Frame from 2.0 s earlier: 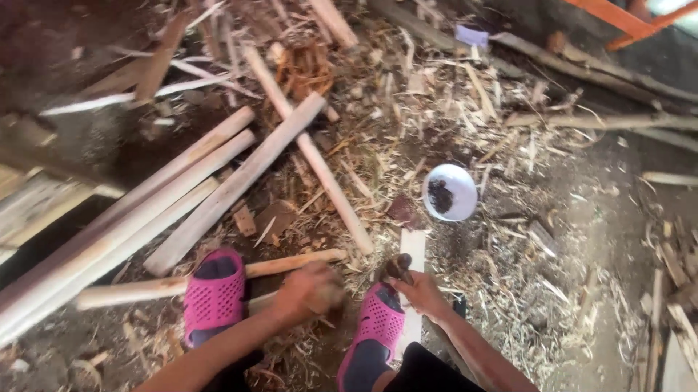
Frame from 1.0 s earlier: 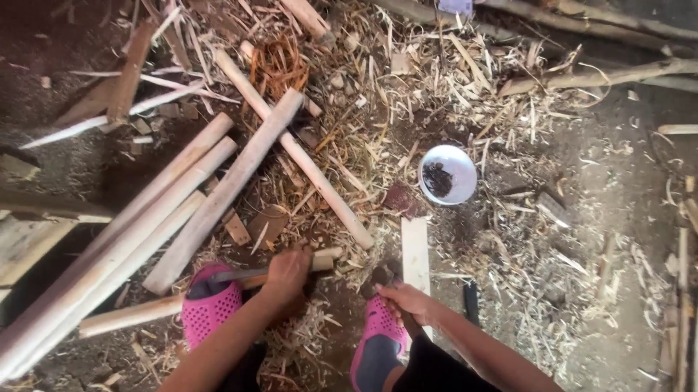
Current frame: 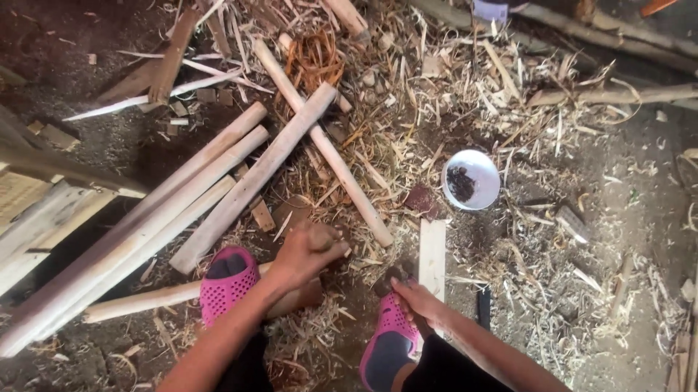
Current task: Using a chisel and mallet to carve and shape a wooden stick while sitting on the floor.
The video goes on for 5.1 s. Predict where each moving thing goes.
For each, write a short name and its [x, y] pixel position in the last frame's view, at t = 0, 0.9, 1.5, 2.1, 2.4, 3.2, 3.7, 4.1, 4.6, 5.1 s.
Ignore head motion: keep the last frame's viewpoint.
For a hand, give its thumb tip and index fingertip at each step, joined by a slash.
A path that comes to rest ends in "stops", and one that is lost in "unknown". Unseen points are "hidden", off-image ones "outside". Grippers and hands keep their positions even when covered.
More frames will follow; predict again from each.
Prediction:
wooden-handled chisel: [321, 246] [316, 248] hidden hidden hidden hidden [324, 254] [323, 254] [322, 255] [347, 274]
metal-headed hammer with dark handle: [414, 309] [404, 271] [376, 300] [396, 299] [359, 321] [363, 313] [344, 322] [333, 332] [343, 328] [422, 268]
left hand: [345, 247]/[328, 255] [331, 251]/[318, 260] [335, 266]/[330, 254] [336, 264]/[332, 243] [339, 268]/[336, 258] [296, 263]/[301, 251] [347, 284]/[343, 271] [298, 275]/[313, 249] [347, 285]/[343, 267] [345, 277]/[342, 276]
right hand: [395, 283]/[400, 302] [378, 259]/[379, 246] [330, 284]/[347, 267] [329, 284]/[340, 264] [326, 314]/[338, 294] [299, 288]/[296, 257] [296, 321]/[303, 287] [290, 312]/[301, 286] [293, 310]/[312, 299] [388, 256]/[382, 242]

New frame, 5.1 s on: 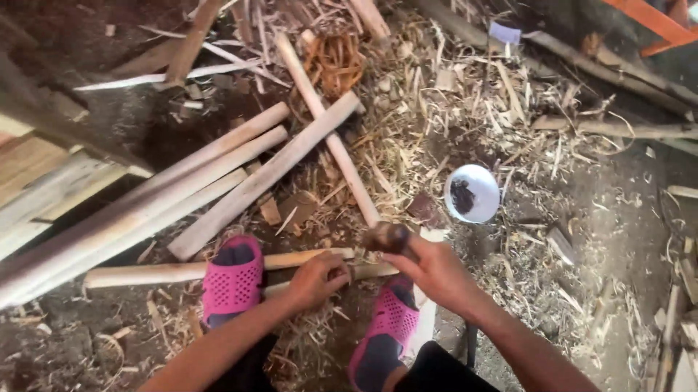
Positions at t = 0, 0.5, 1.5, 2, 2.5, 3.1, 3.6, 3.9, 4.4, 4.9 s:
wooden-handled chisel: [347, 273] [359, 276] [289, 238] [258, 240] [310, 234] [307, 242] [308, 250] [303, 253] [313, 261] [338, 272]
metal-headed hammer with dark handle: [428, 270] [465, 354] [471, 351] [471, 351] [471, 351] [460, 355] [464, 352] [459, 358] [470, 350] [446, 290]
left hand: [344, 276]/[341, 274] [349, 292]/[355, 274] [263, 212]/[269, 213] [209, 206]/[223, 199] [301, 206]/[305, 217] [321, 245]/[317, 237] [323, 257]/[316, 250] [323, 258]/[317, 250] [334, 263]/[331, 257] [351, 269]/[344, 264]
right hand: [391, 257]/[386, 244] [450, 338]/[447, 353] [354, 279]/[351, 257] [329, 258]/[331, 261] [360, 282]/[356, 272] [447, 334]/[460, 334] [450, 339]/[458, 348] [450, 338]/[448, 355] [457, 338]/[455, 339] [407, 280]/[402, 270]

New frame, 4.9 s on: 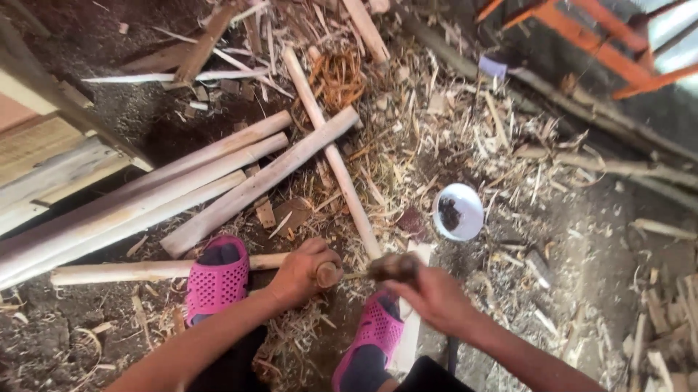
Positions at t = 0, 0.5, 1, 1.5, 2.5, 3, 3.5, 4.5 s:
wooden-handled chisel: [327, 274] [319, 256] [309, 252] [299, 248] [323, 247] [334, 255] [321, 251] [282, 253]
metal-headed hammer with dark handle: [431, 294] [392, 308] [346, 307] [349, 301] [396, 281] [430, 276] [437, 288] [434, 298]
left hand: [340, 273]/[333, 268] [336, 265]/[334, 252] [337, 262]/[335, 252] [329, 255]/[330, 248] [337, 266]/[337, 249] [335, 271]/[342, 254] [338, 261]/[334, 251] [317, 258]/[314, 250]
right hand: [394, 285]/[389, 275] [315, 293]/[332, 267] [303, 288]/[319, 263] [309, 291]/[310, 270] [337, 263]/[345, 248] [376, 271]/[381, 256] [394, 279]/[405, 273] [396, 291]/[406, 287]

